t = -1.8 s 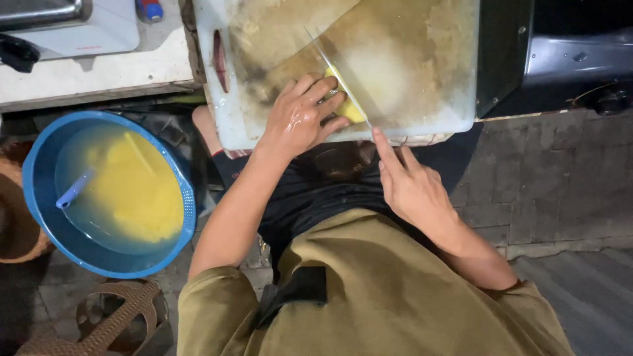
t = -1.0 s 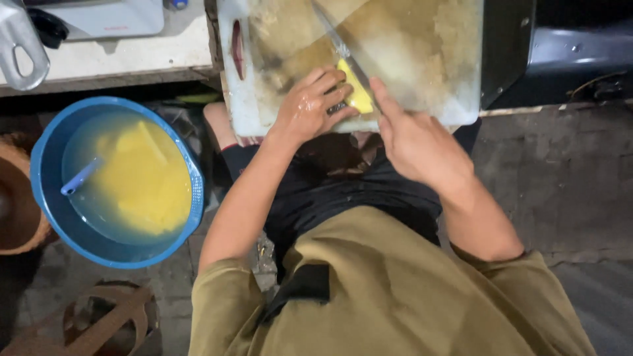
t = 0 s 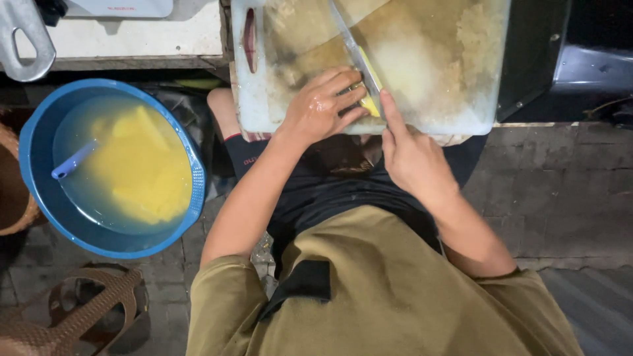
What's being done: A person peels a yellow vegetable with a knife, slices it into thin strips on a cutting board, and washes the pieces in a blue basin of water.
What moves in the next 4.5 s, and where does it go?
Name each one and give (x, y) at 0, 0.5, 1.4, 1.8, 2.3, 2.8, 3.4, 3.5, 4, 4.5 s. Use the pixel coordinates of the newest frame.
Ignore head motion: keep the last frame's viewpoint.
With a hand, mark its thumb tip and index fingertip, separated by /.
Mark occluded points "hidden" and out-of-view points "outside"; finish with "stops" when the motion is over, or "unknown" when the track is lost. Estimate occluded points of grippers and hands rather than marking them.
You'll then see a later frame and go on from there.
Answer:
kitchen knife: (358, 57) (362, 60) (351, 61) (397, 55) (420, 75) (404, 61) (380, 40) (381, 40) (378, 47) (376, 49)
yellow vegetable slice: (368, 93) (369, 97) (370, 82) (370, 91) (373, 90) (374, 89) (380, 91) (383, 94) (380, 92) (383, 89)
left hand: (370, 110)/(362, 93) (368, 105)/(360, 96) (360, 95)/(357, 94) (359, 96)/(375, 58) (372, 107)/(350, 76) (375, 110)/(365, 78) (375, 110)/(376, 92) (374, 111)/(377, 94) (376, 110)/(377, 92) (378, 106)/(379, 90)
right hand: (385, 137)/(386, 91) (386, 127)/(386, 77) (374, 137)/(376, 93) (418, 130)/(423, 83) (428, 151)/(436, 112) (424, 135)/(426, 95) (401, 114)/(400, 71) (405, 107)/(401, 59) (402, 123)/(399, 83) (400, 131)/(399, 88)

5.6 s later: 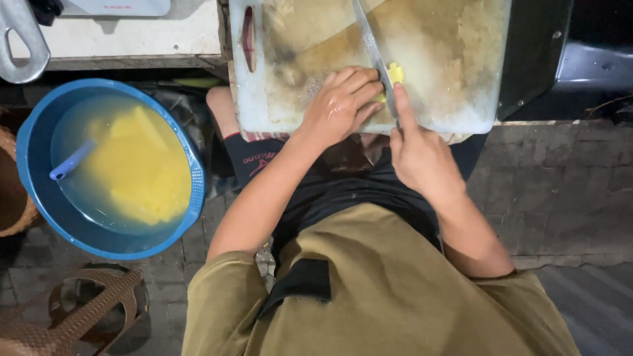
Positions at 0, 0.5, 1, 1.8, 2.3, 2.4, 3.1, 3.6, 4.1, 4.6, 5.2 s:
kitchen knife: (375, 54) (375, 58) (367, 46) (362, 52) (358, 53) (356, 51) (349, 49) (346, 51) (344, 58) (340, 58) (350, 70)
yellow vegetable slice: (390, 81) (383, 88) (376, 90) (388, 79) (385, 78) (384, 81) (387, 81) (385, 81) (381, 82) (380, 81) (395, 86)
left hand: (382, 103)/(379, 91) (372, 105)/(371, 95) (375, 104)/(369, 96) (368, 100)/(367, 89) (363, 101)/(362, 90) (362, 103)/(363, 92) (352, 101)/(355, 94) (348, 98)/(354, 92) (347, 96)/(348, 91) (343, 96)/(347, 91) (397, 111)/(396, 116)
right hand: (392, 134)/(399, 85) (396, 132)/(399, 80) (390, 119)/(391, 67) (378, 133)/(384, 82) (374, 134)/(382, 82) (372, 131)/(380, 81) (364, 116)/(369, 65) (360, 120)/(367, 70) (358, 131)/(364, 81) (354, 131)/(361, 81) (404, 159)/(428, 124)

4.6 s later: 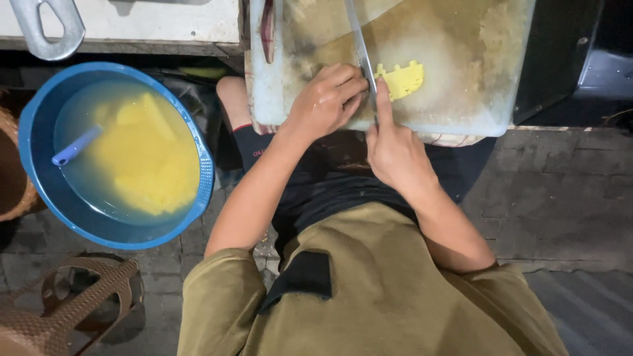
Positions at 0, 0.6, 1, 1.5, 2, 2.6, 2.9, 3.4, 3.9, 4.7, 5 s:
kitchen knife: (363, 54) (371, 67) (469, 127) (418, 96) (390, 68) (237, 140) (155, 218) (358, 71) (407, 63) (427, 58) (422, 51)
yellow vegetable slice: (401, 80) (419, 85) (403, 86) hidden hidden hidden (116, 171) hidden hidden hidden hidden
yellow vegetable slice: (154, 115) (154, 115) (154, 115) (154, 115) (154, 115) (154, 115) (154, 115) (154, 115) (144, 103) (127, 115) (103, 135)
left hand: (362, 93)/(366, 88) (419, 110)/(417, 115) (382, 47)/(375, 15) (437, 78)/(431, 40) (405, 55)/(405, 24) (192, 104)/(234, 111) (94, 180)/(90, 169) (111, 133)/(130, 137) (149, 116)/(144, 111) (131, 126)/(119, 116) (109, 150)/(99, 145)
right hand: (372, 129)/(382, 79) (420, 159)/(447, 125) (481, 197)/(492, 163) (414, 158)/(428, 125) (384, 154)/(398, 123) (282, 208)/(261, 161) (252, 246)/(204, 227) (392, 177)/(390, 139) (434, 165)/(437, 114) (434, 162)/(447, 114) (435, 155)/(444, 108)

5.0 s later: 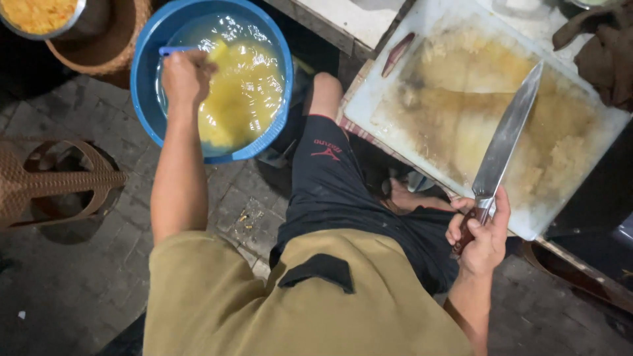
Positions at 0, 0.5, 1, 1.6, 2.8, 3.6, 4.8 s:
kitchen knife: (508, 133) (537, 144) (504, 144) (484, 136) (487, 113) (495, 112) (495, 107)
yellow vegetable slice: (218, 52) (416, 104) (474, 140) (478, 137) (471, 137) (473, 140) (477, 135)
left hand: (212, 66)/(208, 58) (376, 87)/(424, 95) (455, 154)/(473, 142) (466, 156)/(472, 141) (459, 151)/(463, 142) stops
right hand: (472, 220)/(500, 187) (499, 220)/(526, 199) (488, 220)/(505, 193) (476, 218)/(488, 188) (479, 186)/(488, 156) (490, 173)/(503, 135) (485, 169)/(501, 133)

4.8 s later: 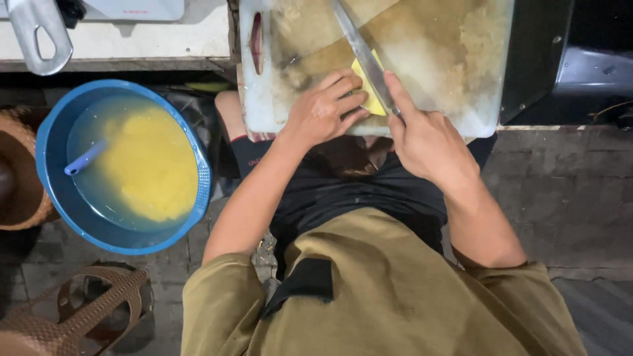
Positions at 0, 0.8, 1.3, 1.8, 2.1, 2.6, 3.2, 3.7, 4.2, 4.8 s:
kitchen knife: (364, 53) (356, 53) (351, 57) (353, 57) (349, 58) (346, 57) (344, 57) (422, 59) (411, 70) (387, 59)
yellow vegetable slice: (369, 87) (367, 89) (377, 81) (369, 87) (374, 79) (364, 87) (377, 83) (384, 91) (381, 88) (373, 90)
left hand: (368, 110)/(363, 100) (366, 112)/(360, 107) (363, 107)/(357, 103) (363, 107)/(358, 104) (361, 103)/(358, 99) (358, 102)/(355, 104) (362, 104)/(360, 105) (373, 101)/(392, 71) (372, 104)/(351, 68) (375, 106)/(362, 79)
right hand: (392, 119)/(388, 72) (386, 108)/(377, 61) (378, 135)/(375, 93) (381, 112)/(374, 65) (380, 138)/(377, 88) (377, 117)/(370, 69) (374, 124)/(368, 75) (434, 139)/(455, 96) (422, 148)/(428, 107) (399, 149)/(404, 110)

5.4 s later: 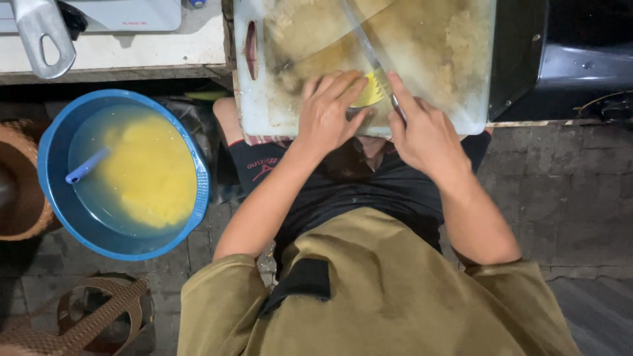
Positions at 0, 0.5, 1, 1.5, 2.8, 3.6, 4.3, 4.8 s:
kitchen knife: (368, 51) (361, 44) (360, 49) (360, 52) (345, 52) (335, 47) (332, 55) (324, 49)
yellow vegetable slice: (368, 92) (368, 91) (365, 93) (362, 91) (360, 81) (355, 88) (355, 81) (349, 79)
left hand: (370, 111)/(367, 82) (368, 102)/(368, 84) (366, 106)/(365, 88) (368, 101)/(361, 84) (355, 105)/(353, 90) (351, 109)/(347, 91) (342, 103)/(341, 92) (341, 106)/(337, 90)
right hand: (393, 115)/(389, 75) (384, 126)/(383, 85) (382, 127)/(382, 86) (382, 128)/(384, 78) (366, 127)/(369, 81) (356, 108)/(353, 61) (359, 128)/(356, 78) (354, 117)/(350, 72)

